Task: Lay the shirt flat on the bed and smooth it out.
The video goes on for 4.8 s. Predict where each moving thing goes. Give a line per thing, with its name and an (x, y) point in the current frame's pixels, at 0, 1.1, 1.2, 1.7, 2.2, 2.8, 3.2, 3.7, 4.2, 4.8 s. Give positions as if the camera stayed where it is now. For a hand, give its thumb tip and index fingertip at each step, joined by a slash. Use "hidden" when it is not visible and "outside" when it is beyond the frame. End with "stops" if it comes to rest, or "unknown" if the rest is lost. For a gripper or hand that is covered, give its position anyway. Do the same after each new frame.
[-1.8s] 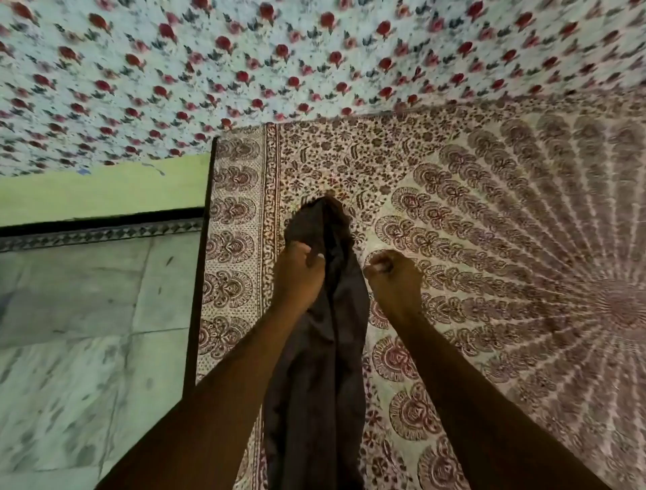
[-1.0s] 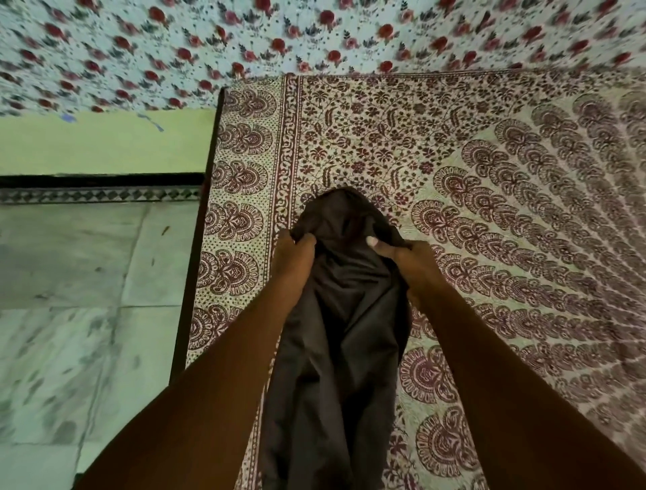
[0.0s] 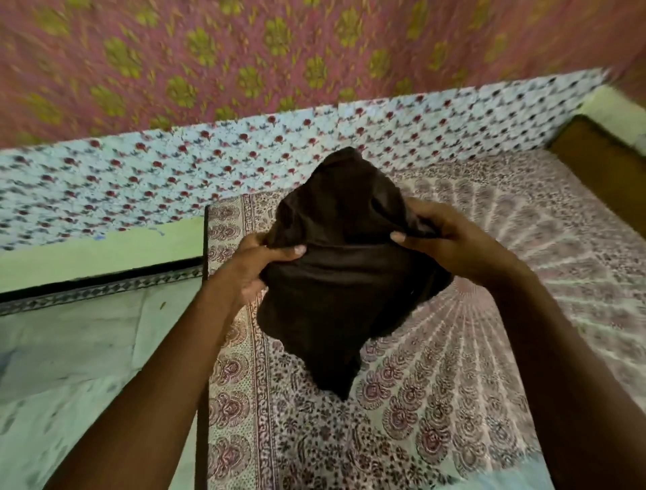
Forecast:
dark brown long-sleeved shirt: (338, 278) (635, 480) (605, 468) (475, 366) (423, 310) (402, 310) (408, 311) (397, 297) (405, 289) (416, 281)
left hand: (304, 255)/(299, 240) (543, 407)/(518, 384) (515, 405)/(495, 372) (397, 302)/(388, 293) (348, 242)/(338, 243) (388, 283)/(380, 267) (394, 283)/(383, 263) (431, 264)/(426, 254) (438, 256)/(428, 249) (443, 240)/(436, 231)
right hand: (393, 234)/(375, 215) outside outside (519, 278)/(509, 274) (442, 228)/(441, 221) (426, 269)/(443, 257) (434, 247)/(443, 245) (455, 274)/(460, 275) (466, 268)/(462, 270) (471, 236)/(468, 234)

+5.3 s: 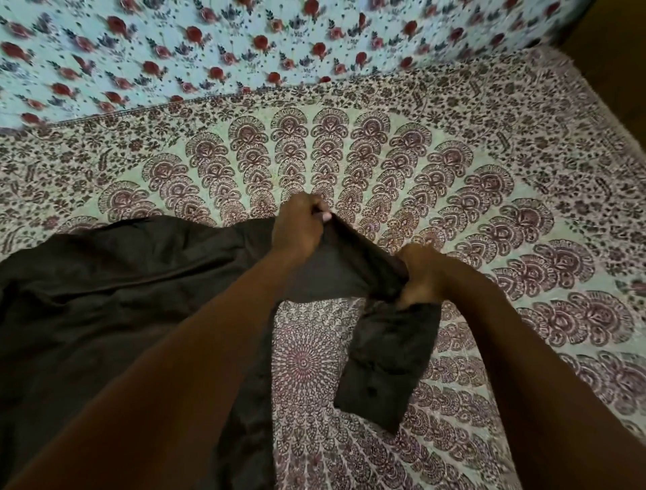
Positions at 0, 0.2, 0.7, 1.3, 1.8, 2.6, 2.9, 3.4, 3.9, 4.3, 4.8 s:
dark brown long-sleeved shirt: (136, 359) (147, 346) (193, 302) (220, 298) (243, 292) (199, 322) (157, 337) (129, 340) (124, 338) (129, 373) (122, 417)
left hand: (324, 213)/(325, 214) (326, 204)/(330, 207) (328, 227)/(328, 220) (419, 274)/(414, 243) (440, 277)/(432, 241) (334, 263)/(323, 239) (304, 252)/(295, 224) (220, 225)/(222, 204) (211, 228)/(209, 210) (225, 296)/(223, 266) (217, 395)/(208, 350)
right hand: (390, 313)/(392, 285) (416, 324)/(416, 297) (486, 263)/(508, 241) (563, 227)/(572, 205) (530, 249)/(555, 244) (405, 264)/(412, 235) (325, 267)/(328, 236) (281, 254)/(292, 229) (280, 250)/(289, 224) (269, 268)/(284, 242) (275, 370)/(291, 368)

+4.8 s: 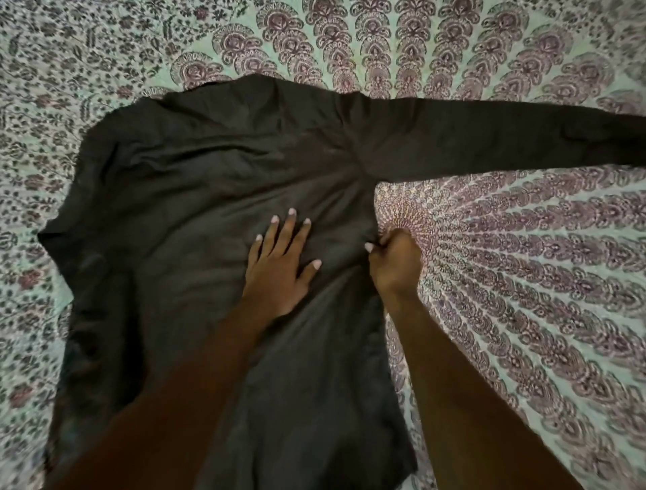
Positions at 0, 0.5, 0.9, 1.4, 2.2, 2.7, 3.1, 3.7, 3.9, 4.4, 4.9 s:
dark brown long-sleeved shirt: (232, 273) (222, 289) (229, 302) (234, 323) (238, 338) (199, 356) (181, 350) (199, 316) (194, 325) (203, 327) (195, 348)
left hand: (317, 260)/(305, 221) (305, 327)/(289, 281) (317, 402)/(297, 339) (289, 481)/(273, 428) (81, 463)/(64, 485) outside outside outside outside outside outside
right hand: (369, 243)/(382, 243) (364, 374)/(388, 356) (395, 462)/(405, 442) (384, 484)/(392, 432) (279, 461)/(289, 436) (241, 455)/(275, 429) (136, 406)/(159, 370) outside outside outside outside

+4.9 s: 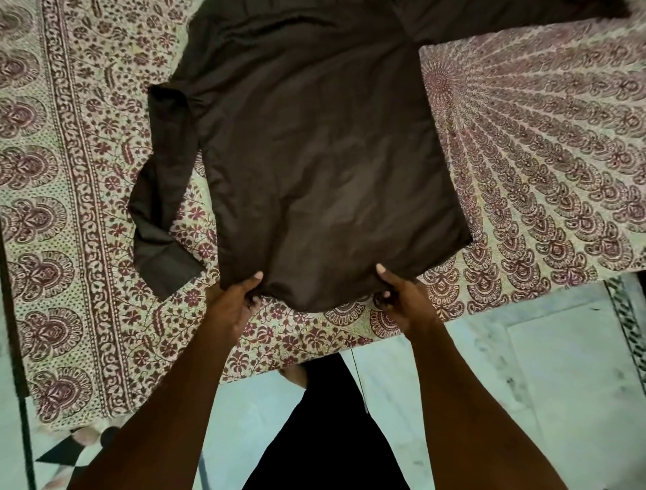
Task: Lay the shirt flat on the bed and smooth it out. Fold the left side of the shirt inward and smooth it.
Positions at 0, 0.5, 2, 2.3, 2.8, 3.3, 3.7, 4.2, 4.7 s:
dark brown long-sleeved shirt: (321, 136) (324, 131) (313, 144) (313, 144) (308, 136) (317, 143) (322, 145) (310, 117) (309, 116)
left hand: (263, 278)/(252, 273) (261, 275)/(251, 268) (312, 265)/(294, 215) (313, 268)/(292, 218) (317, 267)/(299, 201) (296, 227)/(276, 192) (248, 170)/(240, 157) (179, 72)/(166, 63) (218, 74)/(231, 74)
right hand: (376, 269)/(378, 268) (351, 255)/(356, 249) (346, 258)/(369, 225) (357, 264)/(375, 232) (347, 264)/(364, 221) (371, 208)/(395, 185) (327, 157)/(342, 146) (241, 83)/(251, 69) (234, 31)/(237, 49)

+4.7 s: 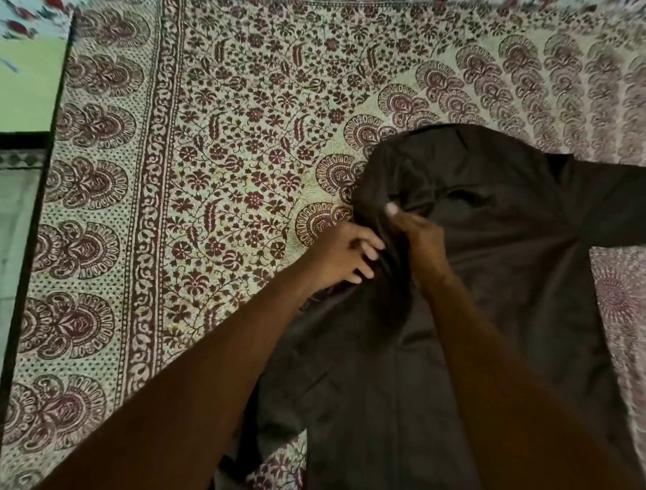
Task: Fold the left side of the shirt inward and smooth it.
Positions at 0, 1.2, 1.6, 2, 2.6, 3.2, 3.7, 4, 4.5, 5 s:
dark brown long-sleeved shirt: (454, 318) (454, 307) (449, 298) (446, 294) (400, 294) (375, 302) (350, 300) (340, 298) (341, 294) (343, 302)
left hand: (356, 254)/(372, 256) (245, 176)/(224, 186) (200, 198)/(197, 197) (170, 271)/(163, 255) (69, 216)/(94, 235) (31, 273)/(45, 259) (51, 283)/(42, 267) outside/(14, 295) outside/(10, 292) outside
right hand: (389, 209)/(385, 226) (337, 230)/(353, 192) (276, 208)/(313, 196) (250, 223)/(312, 191) (218, 227)/(228, 200) (159, 257)/(205, 203) (135, 261)/(202, 200) stops

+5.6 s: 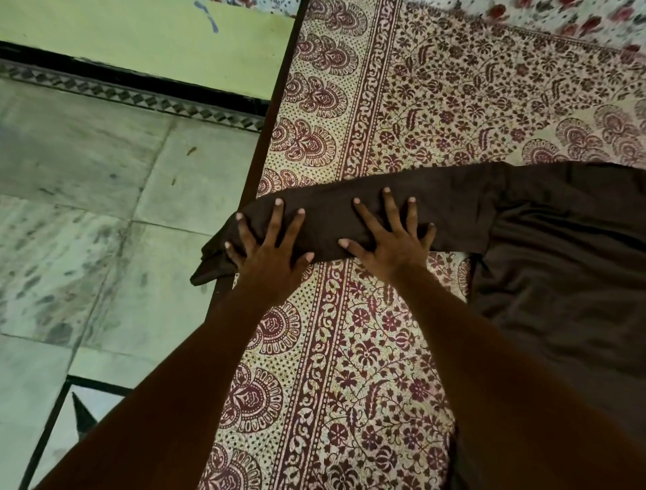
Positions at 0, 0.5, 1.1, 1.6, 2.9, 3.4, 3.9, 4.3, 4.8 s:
dark brown long-sleeved shirt: (565, 308) (583, 316) (598, 328) (589, 346) (582, 367) (598, 393) (597, 384) stops
left hand: (315, 255)/(301, 212) (358, 253)/(349, 211) (401, 233)/(398, 197) (490, 241)/(490, 212) outside/(474, 442) outside outside (465, 459)/(469, 454) (403, 274)/(408, 269)
right hand: (344, 239)/(360, 200) (415, 205)/(429, 181) (469, 217)/(483, 191) (498, 275)/(532, 262) outside/(565, 477) outside outside outside (485, 321)/(483, 307)

